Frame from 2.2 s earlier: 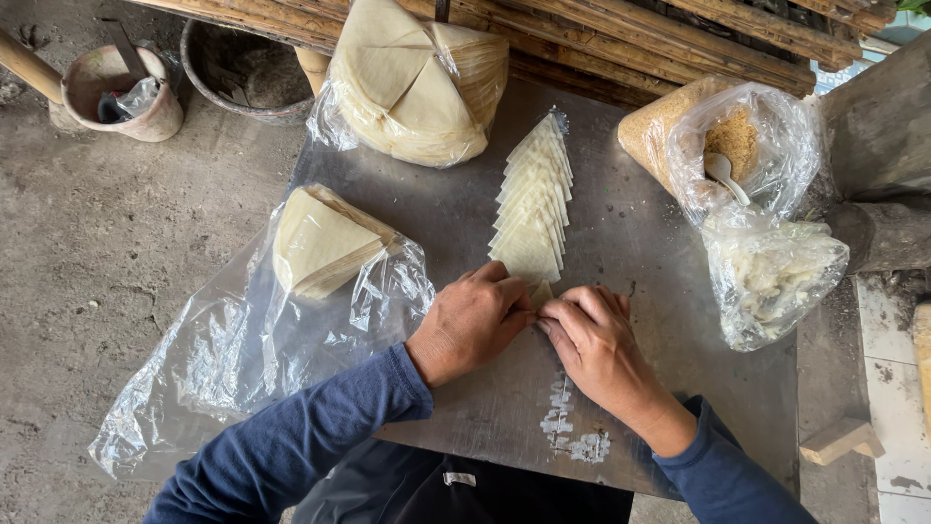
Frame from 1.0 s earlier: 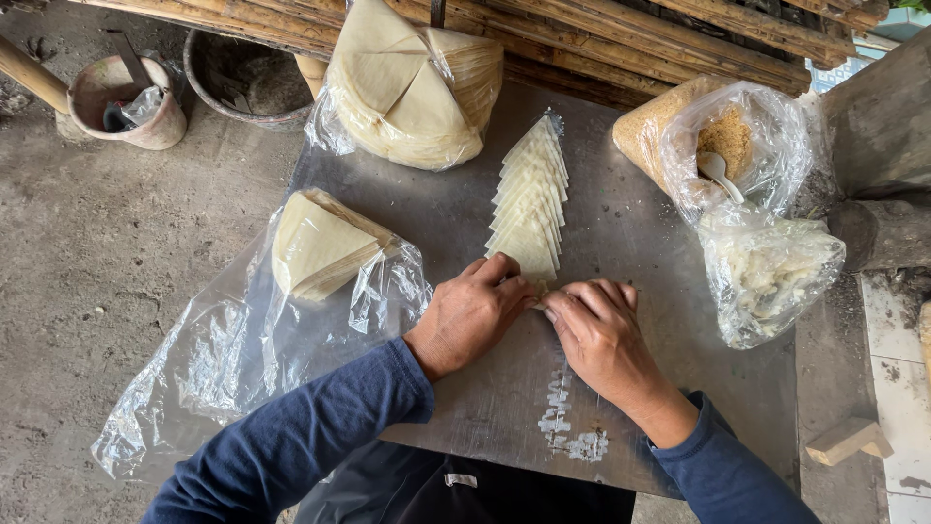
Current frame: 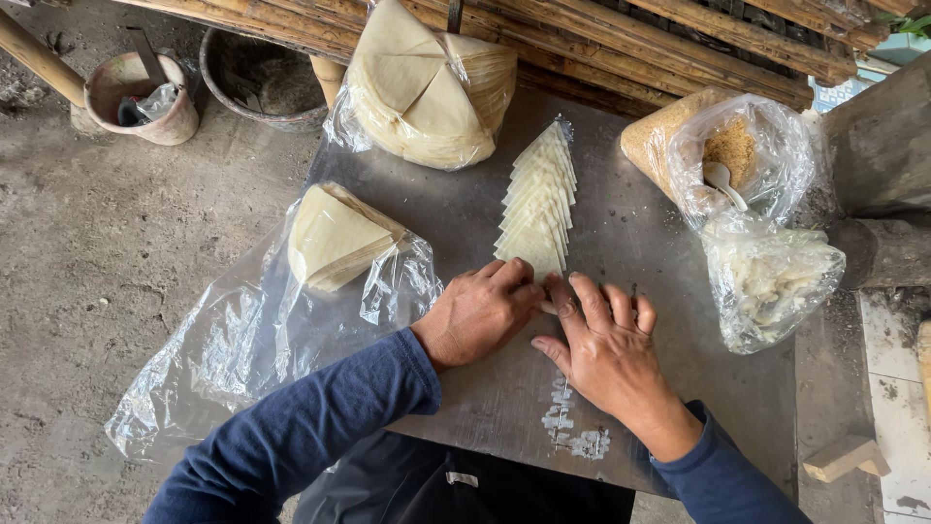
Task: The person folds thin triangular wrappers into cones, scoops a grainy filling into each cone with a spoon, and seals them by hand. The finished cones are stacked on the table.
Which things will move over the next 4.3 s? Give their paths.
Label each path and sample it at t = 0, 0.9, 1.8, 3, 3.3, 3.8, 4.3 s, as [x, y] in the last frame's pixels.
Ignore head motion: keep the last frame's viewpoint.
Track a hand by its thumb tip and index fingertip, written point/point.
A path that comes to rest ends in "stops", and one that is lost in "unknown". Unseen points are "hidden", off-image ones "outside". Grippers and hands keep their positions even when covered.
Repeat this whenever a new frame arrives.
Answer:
thin triangular wrapper: [548, 306] [588, 335] hidden hidden hidden hidden hidden
thin triangular wrapper: [532, 252] [532, 252] [532, 252] [569, 237] [648, 210] [542, 315] [546, 326]
left hand: [532, 313]/[535, 294] [518, 268]/[512, 260] [502, 267]/[492, 253] [490, 271]/[498, 258] [490, 274]/[499, 258] [514, 293]/[506, 283] [517, 332]/[500, 322]
right hand: [537, 342]/[557, 283] [592, 348]/[595, 329] [489, 470]/[487, 448] [594, 231]/[589, 236] [666, 201]/[659, 206] [542, 362]/[542, 350] [608, 314]/[622, 287]

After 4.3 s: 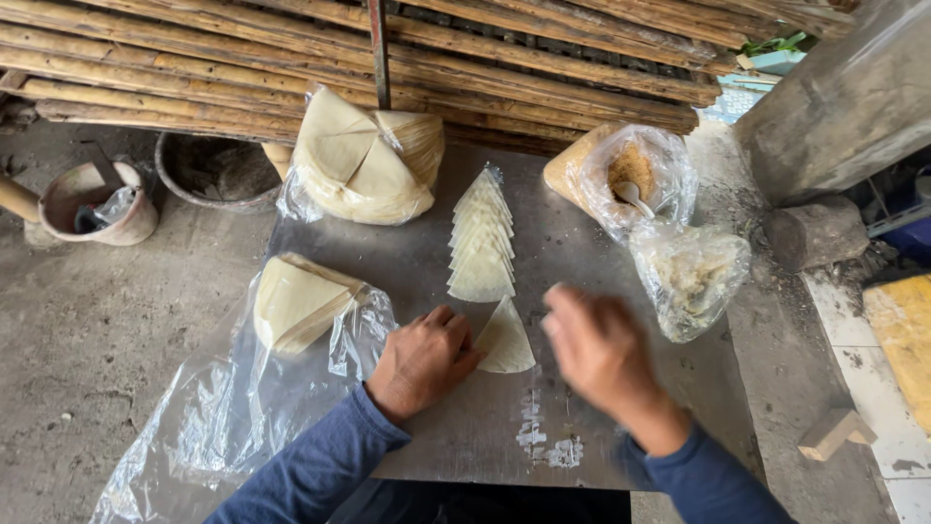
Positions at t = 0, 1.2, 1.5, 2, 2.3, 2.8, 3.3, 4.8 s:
white plastic spoon: [633, 198] [640, 192] [656, 184] [560, 300] [524, 333] [510, 346] [505, 344] [634, 200]
left hand: [477, 351]/[460, 344] [478, 357]/[468, 336] [471, 359]/[461, 337] [469, 352]/[462, 333] [465, 349]/[460, 328] [459, 333]/[459, 324] [460, 330]/[461, 321] [465, 337]/[464, 318]
right hand: [548, 319]/[554, 294] [674, 200]/[669, 200] [696, 199]/[688, 194] [611, 303]/[600, 299] [573, 336]/[569, 329] [561, 369]/[548, 355] [552, 367]/[540, 355] [587, 268]/[586, 246]

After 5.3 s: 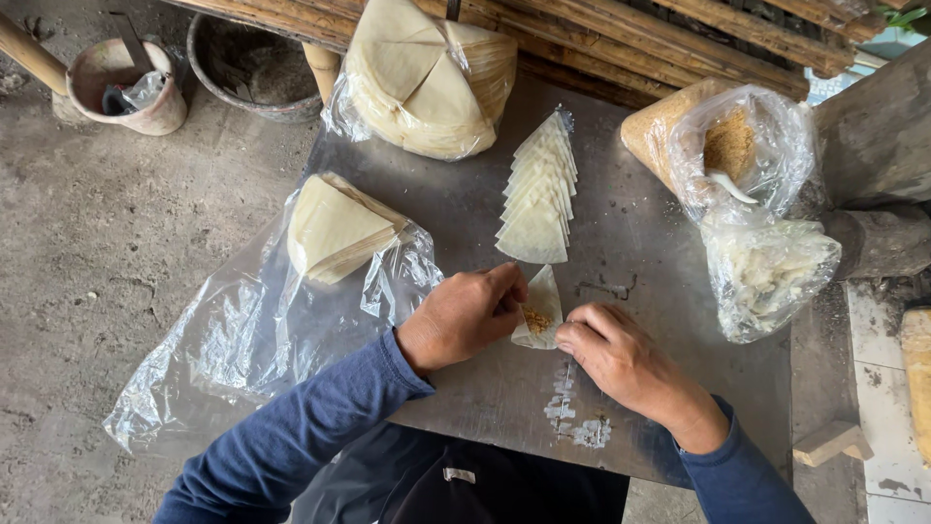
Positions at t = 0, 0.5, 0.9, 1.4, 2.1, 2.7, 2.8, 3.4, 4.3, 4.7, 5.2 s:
left hand: [514, 313]/[516, 293] [518, 319]/[517, 299] [520, 318]/[519, 301] [522, 321]/[520, 301] [524, 322]/[520, 304] [529, 327]/[518, 309] [529, 329]/[522, 312] [516, 328]/[524, 316] [523, 307]/[528, 294] [531, 295]/[531, 279] [531, 320]/[532, 301]
right hand: [563, 349]/[563, 337] [563, 347]/[564, 335] [568, 343]/[567, 325] [568, 333]/[571, 327] [565, 338]/[564, 331] [543, 334]/[554, 314] [538, 334]/[547, 320] [544, 355]/[538, 323] [549, 316]/[550, 302] [549, 304]/[551, 293] [544, 317]/[546, 305]

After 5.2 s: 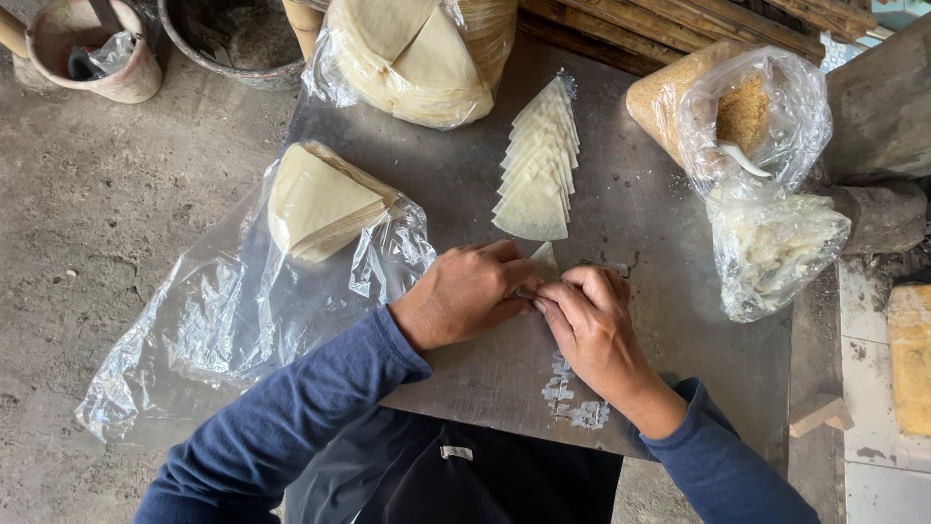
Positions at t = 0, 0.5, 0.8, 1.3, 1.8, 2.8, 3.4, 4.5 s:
thin triangular wrapper: [537, 282] [531, 279] [533, 277] [533, 275] [534, 268] [531, 276] [528, 265] [592, 383]
left hand: [525, 307]/[526, 286] [519, 288]/[513, 277] [525, 283]/[517, 274] [528, 280]/[517, 261] [527, 273]/[519, 254] [525, 277]/[515, 257] [516, 276]/[521, 245] [510, 253]/[509, 241]
right hand: [537, 303]/[540, 290] [532, 302]/[536, 295] [536, 295]/[538, 282] [534, 287]/[538, 274] [537, 279]/[540, 268] [544, 285]/[548, 279] [527, 294]/[534, 245] [595, 408]/[615, 374]

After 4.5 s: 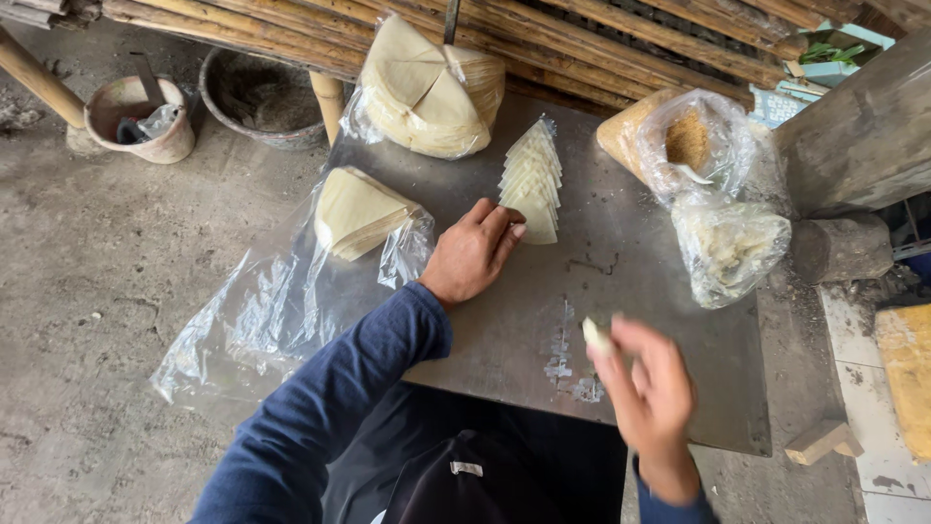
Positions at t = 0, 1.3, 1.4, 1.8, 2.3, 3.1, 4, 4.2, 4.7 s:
thin triangular wrapper: [532, 220] [532, 220] [526, 190] [576, 161] [559, 238] [557, 262] stops
white plastic spoon: [694, 176] [694, 176] [694, 176] [694, 176] [694, 176] [690, 152] [713, 142] [714, 139] [593, 258]
left hand: [520, 230]/[518, 223] [510, 211]/[503, 205] [509, 216]/[501, 206] [510, 220]/[502, 208] [532, 241]/[531, 237] [535, 265]/[529, 252] [536, 268]/[530, 252] [533, 265]/[528, 251] [528, 265]/[525, 249]
right hand: [600, 358]/[616, 327] [517, 231]/[527, 196] [523, 217]/[525, 195] [592, 143]/[591, 142] [555, 265]/[552, 251] [698, 169]/[692, 154] [753, 160]/[747, 154] [753, 164]/[752, 156] [640, 268]/[631, 261]

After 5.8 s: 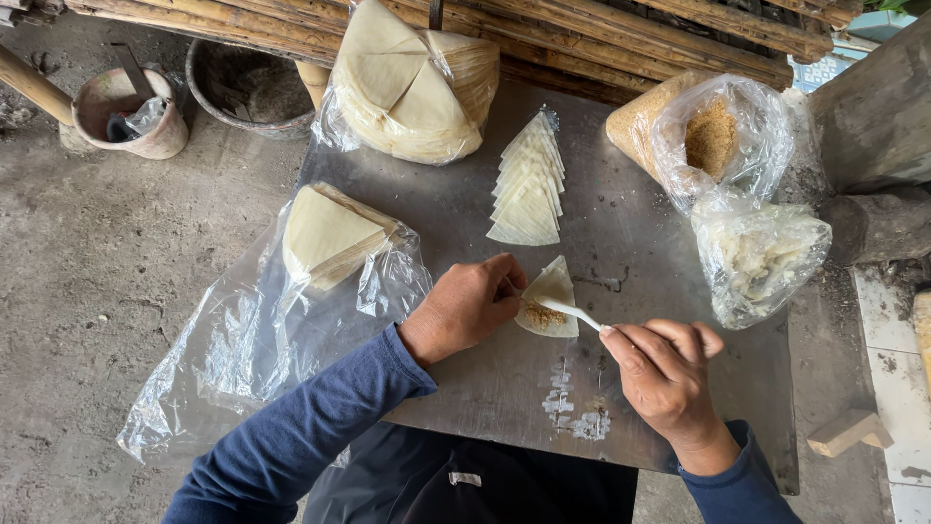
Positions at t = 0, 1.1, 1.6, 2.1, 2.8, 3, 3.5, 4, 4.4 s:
white plastic spoon: [569, 310] [569, 312] [782, 169] [700, 157] stops
left hand: [515, 301]/[516, 284] [519, 296]/[520, 284] [515, 299]/[519, 283] [526, 311]/[527, 293] [535, 318]/[534, 296] [536, 317]/[534, 300] [538, 322]/[539, 307] [536, 337]/[542, 315] [536, 317]/[540, 301]
right hand: [608, 341]/[604, 331] [613, 340]/[609, 331] [825, 232]/[812, 215] [584, 348]/[580, 327] [567, 321]/[561, 311] [555, 328]/[557, 314] [557, 328]/[555, 316] [558, 333]/[554, 315] [552, 330]/[554, 308]

